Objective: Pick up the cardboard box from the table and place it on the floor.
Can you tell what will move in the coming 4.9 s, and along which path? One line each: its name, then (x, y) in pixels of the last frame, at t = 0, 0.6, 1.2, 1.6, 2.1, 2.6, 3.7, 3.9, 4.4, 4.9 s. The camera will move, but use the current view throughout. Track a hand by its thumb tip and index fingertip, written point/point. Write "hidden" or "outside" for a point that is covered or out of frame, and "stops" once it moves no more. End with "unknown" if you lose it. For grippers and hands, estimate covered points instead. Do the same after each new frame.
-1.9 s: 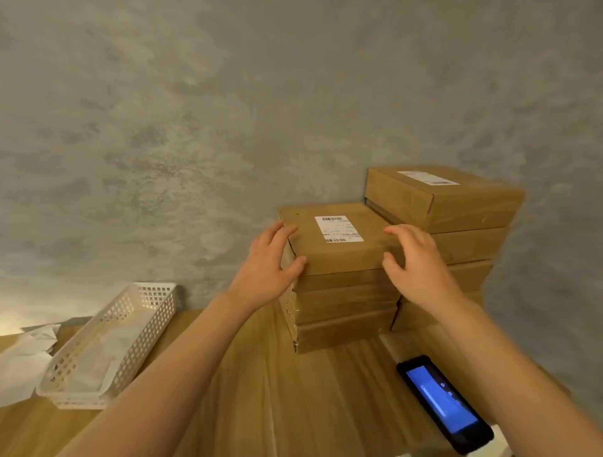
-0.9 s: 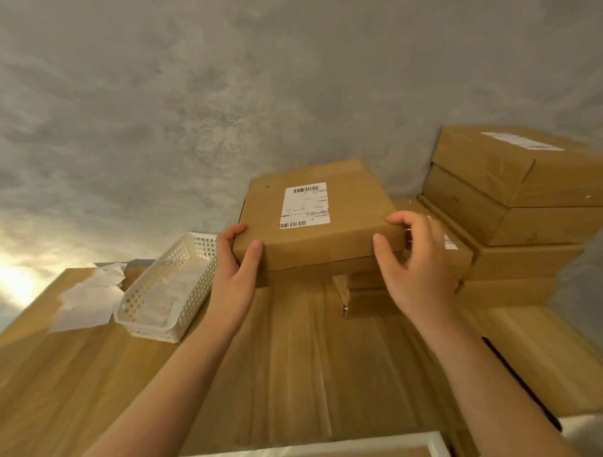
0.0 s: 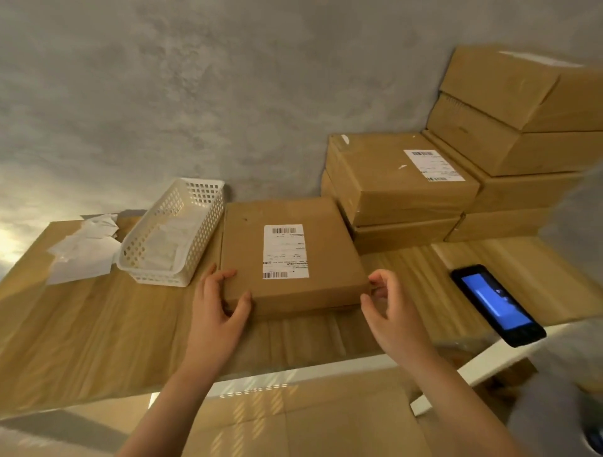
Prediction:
black handheld scanner: (497, 303) (490, 301) (476, 288) (388, 269) (347, 269) (347, 264) (388, 271) (406, 292) (409, 303) (409, 298)
left hand: (251, 296)/(238, 272) (337, 321)/(331, 286) (328, 324)/(321, 284) (250, 307)/(243, 275) (236, 311)/(231, 275) (239, 314)/(232, 276) (240, 317)/(231, 277) (237, 308)/(234, 278) (236, 308)/(231, 279) (157, 304)/(155, 280)
right hand: (361, 295)/(367, 277) (467, 306)/(501, 286) (451, 299)/(477, 282) (357, 280)/(391, 271) (312, 273)/(360, 266) (311, 268)/(360, 261) (356, 268)/(398, 274) (380, 296)/(418, 299) (386, 305)/(426, 291) (293, 245)/(298, 228)

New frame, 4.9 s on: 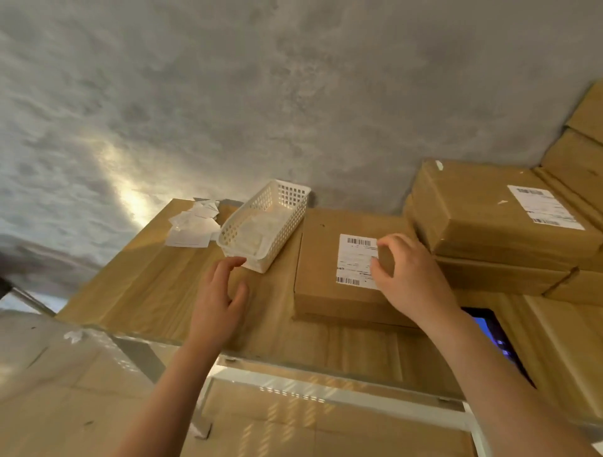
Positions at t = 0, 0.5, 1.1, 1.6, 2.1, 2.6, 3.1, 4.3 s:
white sticker with red stamp: (188, 236) (188, 236) (184, 223) (227, 226) (322, 251) (344, 259) stops
left hand: (242, 279)/(245, 260) (184, 242)/(178, 228) (181, 231)/(182, 235) (218, 222)/(226, 219) (289, 256)/(297, 245) (308, 266)/(313, 268) (308, 269)/(312, 272) (306, 264)/(312, 271)
right hand: (371, 257)/(378, 242) (278, 237)/(288, 223) (278, 235)/(289, 228) (272, 224)/(268, 235) (339, 256)/(339, 242) (360, 263)/(359, 247) stops

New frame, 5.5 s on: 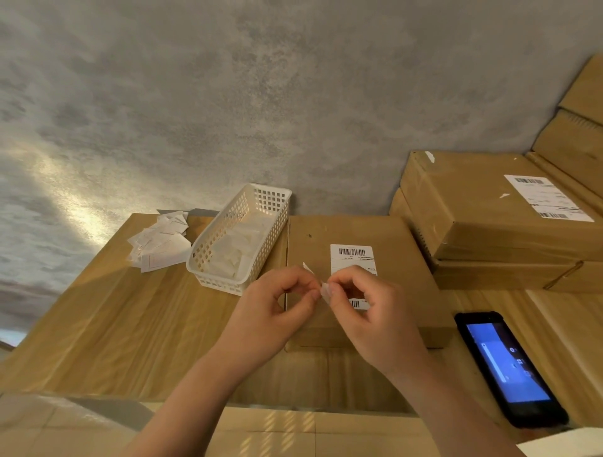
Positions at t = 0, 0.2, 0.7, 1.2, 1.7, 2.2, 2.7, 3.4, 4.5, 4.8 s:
cardboard box with centered shipping label: (360, 273) (360, 273) (360, 273) (360, 273) (360, 273) (360, 273) (360, 273) (360, 273) (360, 283) (314, 279)
white sticker with red stamp: (323, 287) (330, 278) (380, 251) (384, 256) (346, 278) (388, 294) (417, 302) (416, 306) (418, 319) (381, 347)
translucent sticker backing paper: hidden (299, 270) (220, 233) (233, 252) (233, 252) (233, 252) (233, 252) (233, 252) (233, 252) hidden
left hand: (318, 294)/(323, 296) (280, 279)/(284, 287) (224, 238)/(220, 244) (234, 247)/(220, 230) (331, 266)/(336, 276) (359, 276)/(361, 289) (386, 282)/(375, 290) (398, 295)/(390, 270) (281, 285)/(293, 273) (209, 283)/(228, 284)
right hand: (327, 286)/(325, 293) (356, 264)/(348, 269) (402, 249)/(393, 248) (410, 254)/(401, 253) (349, 296)/(347, 293) (426, 290)/(422, 297) (446, 293)/(449, 305) (446, 302)/(440, 287) (444, 305)/(424, 300) (427, 298)/(404, 286)

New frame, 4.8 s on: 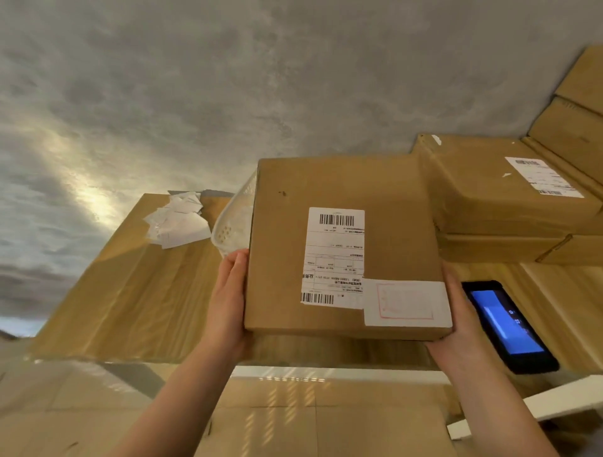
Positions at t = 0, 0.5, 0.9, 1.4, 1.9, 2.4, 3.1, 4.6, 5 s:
cardboard box with centered shipping label: (343, 247) outside outside outside outside outside outside hidden hidden
white sticker with red stamp: (406, 303) (23, 358) outside outside outside outside outside hidden hidden
left hand: (245, 251)/(261, 253) outside outside outside outside outside outside outside (67, 306)/(99, 284)
right hand: (447, 260)/(421, 253) (47, 291)/(27, 311) outside outside outside outside outside outside (81, 366)/(132, 338)

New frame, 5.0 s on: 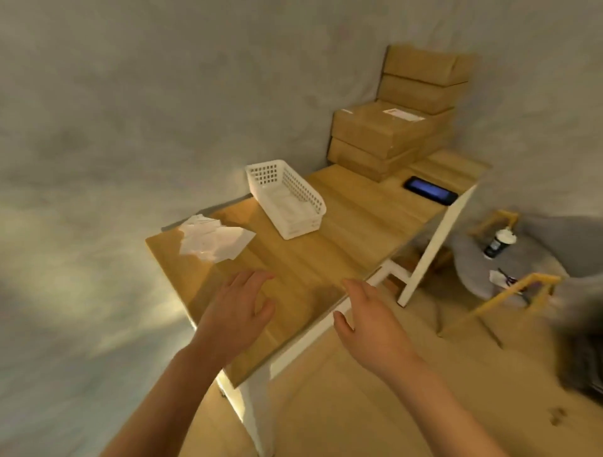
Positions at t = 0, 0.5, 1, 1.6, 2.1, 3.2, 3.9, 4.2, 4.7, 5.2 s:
cardboard box with white scuffs: (382, 127) (382, 127) (382, 127) (391, 126) (379, 147) (373, 188) stops
black handheld scanner: (431, 190) (431, 190) (431, 190) (431, 190) (431, 190) (431, 190) (427, 191) (429, 170) (427, 158) (433, 159)
left hand: (274, 295)/(274, 273) (385, 203)/(385, 186) (392, 145)/(384, 131) (396, 131)/(382, 120) (377, 154)/(371, 151) (385, 184)/(371, 176) (386, 185)/(363, 183) (385, 185)/(362, 183) (389, 184)/(362, 183) (390, 183)/(363, 182)
right hand: (334, 304)/(343, 272) (442, 221)/(447, 204) (446, 150)/(448, 137) (425, 132)/(428, 122) (423, 138)/(422, 137) (425, 184)/(425, 170) (434, 200)/(424, 180) (435, 181)/(426, 160) (433, 165)/(414, 145) (437, 166)/(413, 146)

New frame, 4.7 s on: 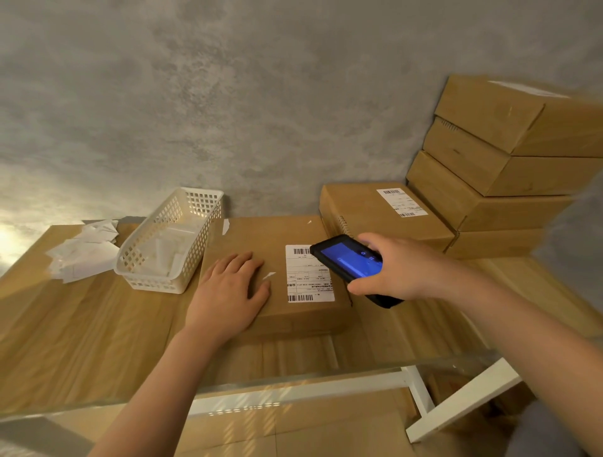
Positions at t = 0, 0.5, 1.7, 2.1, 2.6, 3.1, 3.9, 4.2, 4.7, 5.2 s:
black handheld scanner: (356, 269) (363, 275) (375, 280) (374, 280) (391, 290) (391, 307) stops
left hand: (268, 281)/(260, 260) (269, 281)/(260, 260) (269, 281)/(260, 260) (269, 280)/(260, 260) (269, 281)/(260, 260) (269, 280)/(261, 259) (170, 253)/(184, 246) (89, 269)/(90, 261) (93, 269)/(92, 269) (83, 271)/(83, 272)
right hand: (345, 285)/(354, 237) (348, 290)/(353, 238) (358, 290)/(371, 245) (358, 289)/(372, 244) (374, 302)/(398, 282) (377, 323)/(405, 296) (252, 253)/(254, 231) (211, 263)/(214, 249) stops

